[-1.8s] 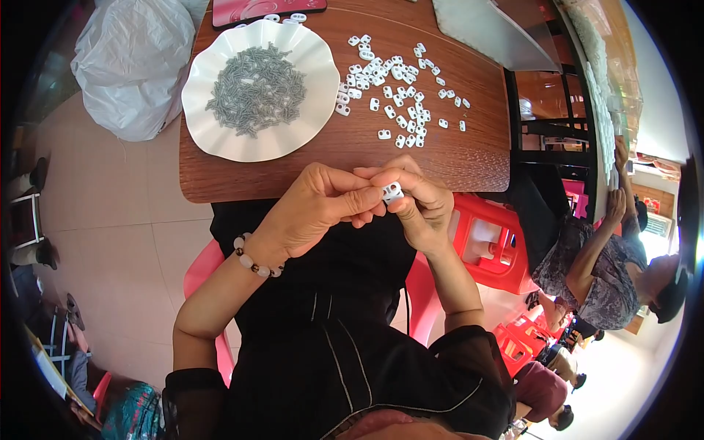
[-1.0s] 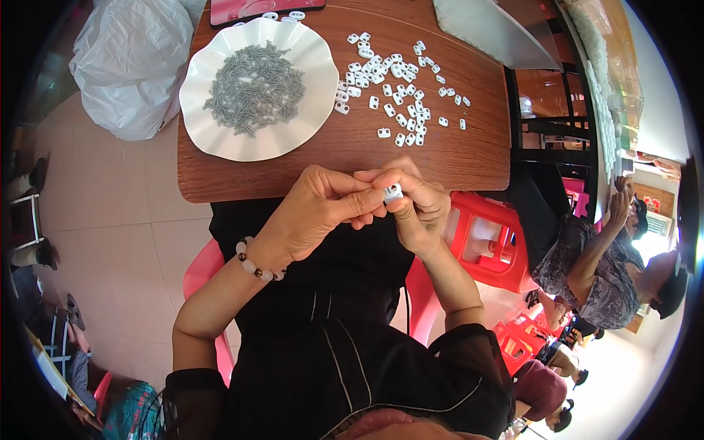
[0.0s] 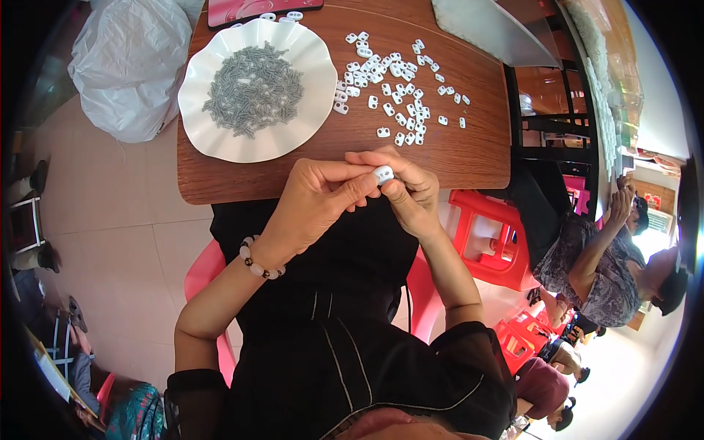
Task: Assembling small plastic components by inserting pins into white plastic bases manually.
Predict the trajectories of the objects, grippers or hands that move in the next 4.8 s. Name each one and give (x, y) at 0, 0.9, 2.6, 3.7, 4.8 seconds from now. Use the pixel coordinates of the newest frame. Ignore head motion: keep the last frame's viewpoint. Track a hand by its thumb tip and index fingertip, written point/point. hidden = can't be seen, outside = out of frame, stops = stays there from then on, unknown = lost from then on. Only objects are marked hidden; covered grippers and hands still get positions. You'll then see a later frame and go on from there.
left hand: (377, 179)/(385, 181) (369, 170)/(374, 184) (362, 166)/(370, 182) (368, 170)/(379, 185) (369, 171)/(379, 186)
right hand: (388, 185)/(365, 155) (388, 176)/(364, 154) (382, 54)/(376, 43) outside outside

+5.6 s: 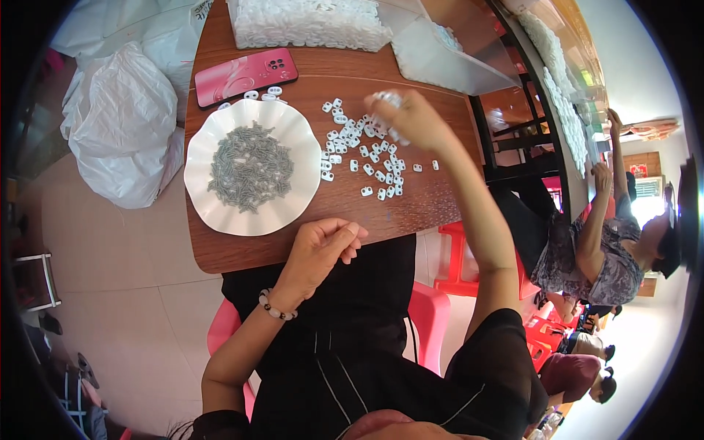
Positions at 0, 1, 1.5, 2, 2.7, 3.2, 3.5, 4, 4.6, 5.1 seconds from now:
handful of white plastic shells: (387, 112) (364, 144) (364, 144) hidden hidden hidden hidden hidden hidden hidden
right hand: (370, 103)/(375, 115) (388, 118)/(367, 101) (383, 130)/(361, 114) (365, 133)/(335, 128) (385, 162)/(382, 150) (376, 168)/(370, 153) (369, 161)/(357, 151) (381, 224)/(378, 213) (375, 246)/(371, 231) (367, 248)/(367, 231)

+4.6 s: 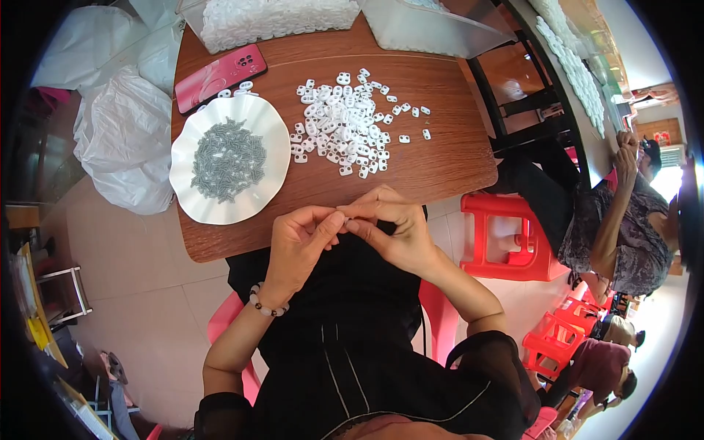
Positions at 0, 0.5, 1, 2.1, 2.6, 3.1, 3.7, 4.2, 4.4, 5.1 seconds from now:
small white two-hole plastic insert: (347, 219) (342, 219) (343, 212) (346, 211) (355, 205) (350, 197) (327, 199) stops
left hand: (340, 217)/(346, 216) (338, 216)/(343, 219) (333, 212)/(339, 217) (336, 216)/(336, 217) (230, 184)/(228, 176) (236, 174)/(232, 171) (233, 172)/(230, 168) (255, 223)/(244, 204) (260, 221)/(252, 209) (258, 216)/(251, 214)
right hand: (355, 226)/(344, 210) (346, 229)/(341, 210) (346, 221)/(346, 205) (348, 212)/(348, 209) (358, 204)/(358, 205) (353, 197)/(355, 198) (330, 201)/(331, 199) stops

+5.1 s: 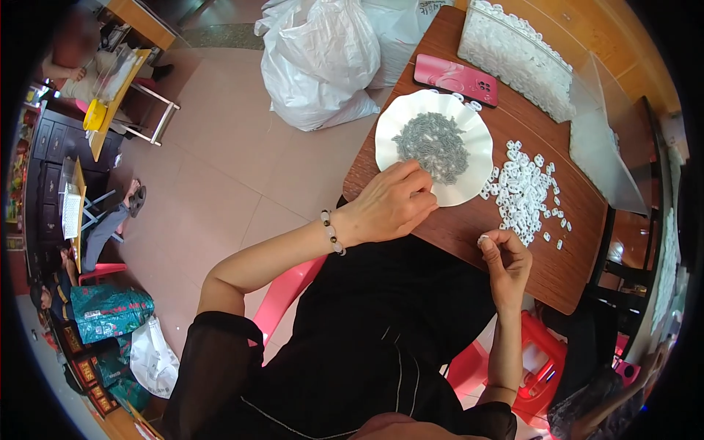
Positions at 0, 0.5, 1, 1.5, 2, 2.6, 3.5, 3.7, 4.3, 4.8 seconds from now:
small white two-hole plastic insert: (483, 240) (494, 251) (497, 261) (495, 258) (492, 259) (489, 260) (490, 259) (494, 258) (498, 255) (493, 256)
left hand: (431, 208)/(429, 203) (482, 239)/(484, 245) (486, 247)/(488, 254) stops
right hand: (485, 241)/(484, 241) (498, 252)/(495, 250) (502, 265)/(500, 263) (499, 264)/(498, 262) (495, 264)/(494, 264) (491, 265)/(491, 266) (493, 263)/(492, 263) (497, 262)/(495, 262) (503, 261)/(501, 259) (496, 261)/(495, 259)

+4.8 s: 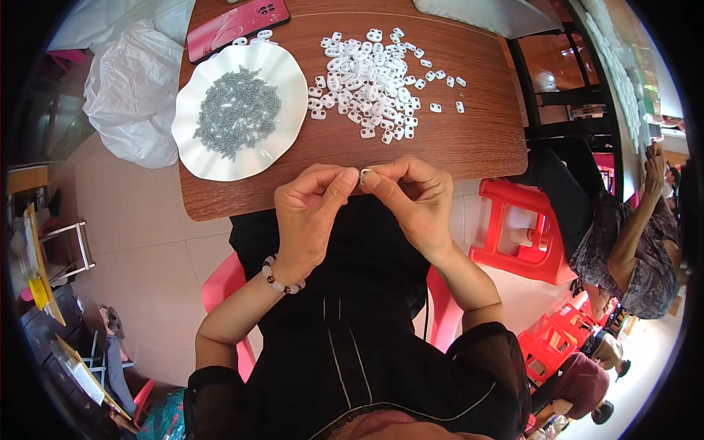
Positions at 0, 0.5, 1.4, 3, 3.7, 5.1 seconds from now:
small white two-hole plastic insert: (364, 176) (365, 175) (370, 175) (420, 165) (392, 192) (397, 179)
small metal spring pin: hidden hidden hidden (411, 164) (381, 193) (388, 179)
white oval plastic shell: hidden hidden hidden (392, 167) hidden (375, 172)
left hand: (352, 178)/(358, 176) (353, 179)/(357, 175) (354, 179)/(362, 177) (383, 163)/(391, 158) (382, 183)/(389, 182) (364, 172)/(375, 170)
right hand: (371, 179)/(370, 177) (374, 177)/(372, 176) (379, 177)/(376, 175) (432, 167)/(422, 164) (401, 194)/(394, 191) (404, 182)/(403, 184)

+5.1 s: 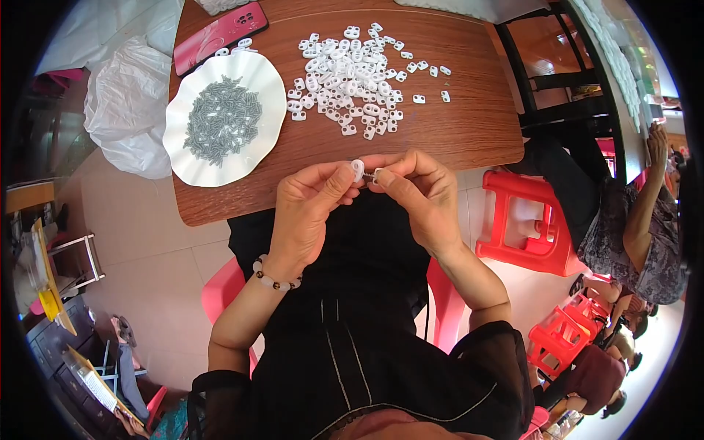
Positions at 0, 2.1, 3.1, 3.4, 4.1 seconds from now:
left hand: (344, 170)/(357, 167) (346, 171)/(354, 167) (339, 167)/(349, 165) (347, 174)/(354, 167) (357, 174)/(364, 171)

